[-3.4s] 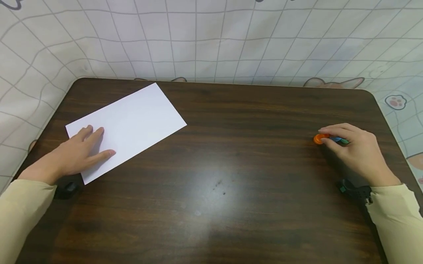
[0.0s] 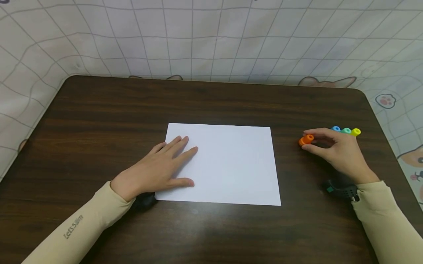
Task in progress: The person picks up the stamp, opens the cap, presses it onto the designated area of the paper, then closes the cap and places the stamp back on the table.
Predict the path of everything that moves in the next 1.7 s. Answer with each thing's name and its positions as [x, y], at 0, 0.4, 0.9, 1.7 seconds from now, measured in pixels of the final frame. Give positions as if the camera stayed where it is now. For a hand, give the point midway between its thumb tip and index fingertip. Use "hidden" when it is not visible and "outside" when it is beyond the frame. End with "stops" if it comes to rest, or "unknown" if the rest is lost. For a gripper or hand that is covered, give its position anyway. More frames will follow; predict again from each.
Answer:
orange stamp: [307, 139] [305, 138] [299, 138] [274, 142]
orange stamp cap: [301, 143] [300, 141] [292, 140] [267, 145]
left hand: [195, 164] [195, 160] [199, 158] [210, 152]
right hand: [300, 139] [299, 138] [293, 138] [270, 139]

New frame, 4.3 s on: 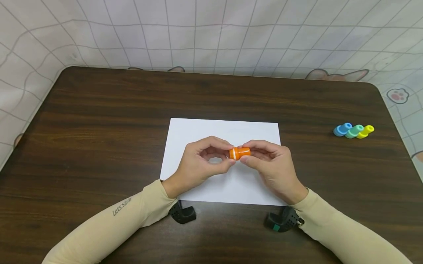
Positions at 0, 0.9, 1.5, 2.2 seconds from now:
orange stamp: [241, 153] [244, 149] [248, 144] [253, 141]
orange stamp cap: [232, 153] [232, 151] [232, 150] [222, 149]
left hand: [231, 156] [231, 154] [231, 153] [222, 153]
right hand: [239, 153] [242, 148] [246, 142] [250, 137]

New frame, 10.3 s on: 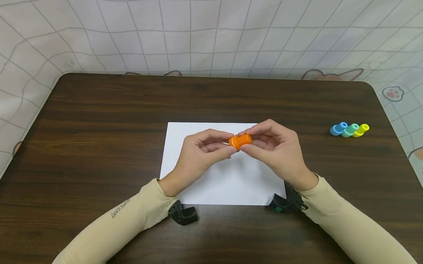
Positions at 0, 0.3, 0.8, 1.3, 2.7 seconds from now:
orange stamp: [242, 140] [241, 141] [241, 140] [241, 140] [207, 129]
orange stamp cap: [233, 143] [231, 143] [231, 144] [233, 144] [209, 137]
left hand: [232, 144] [231, 143] [232, 145] [232, 145] [208, 128]
right hand: [243, 141] [242, 142] [241, 141] [242, 141] [253, 131]

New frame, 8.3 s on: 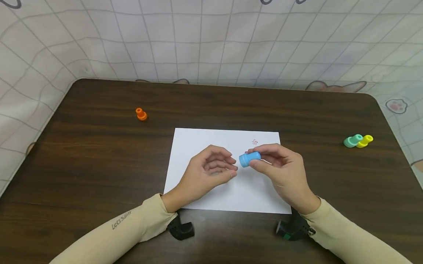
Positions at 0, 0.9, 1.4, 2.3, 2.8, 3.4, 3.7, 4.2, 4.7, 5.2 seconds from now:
blue stamp: [251, 158] [243, 169] [243, 170] [242, 173] [241, 175] [245, 169] [246, 168] [257, 155] [261, 143] [259, 131]
blue stamp cap: [243, 161] [235, 171] [234, 172] [233, 175] [232, 176] [231, 175] [231, 173] [224, 165] [209, 161] [195, 153]
left hand: [232, 164] [234, 172] [233, 174] [231, 178] [230, 179] [229, 177] [229, 174] [221, 167] [208, 162] [194, 154]
right hand: [249, 157] [243, 168] [242, 169] [240, 172] [240, 176] [243, 169] [244, 165] [255, 151] [258, 141] [257, 130]

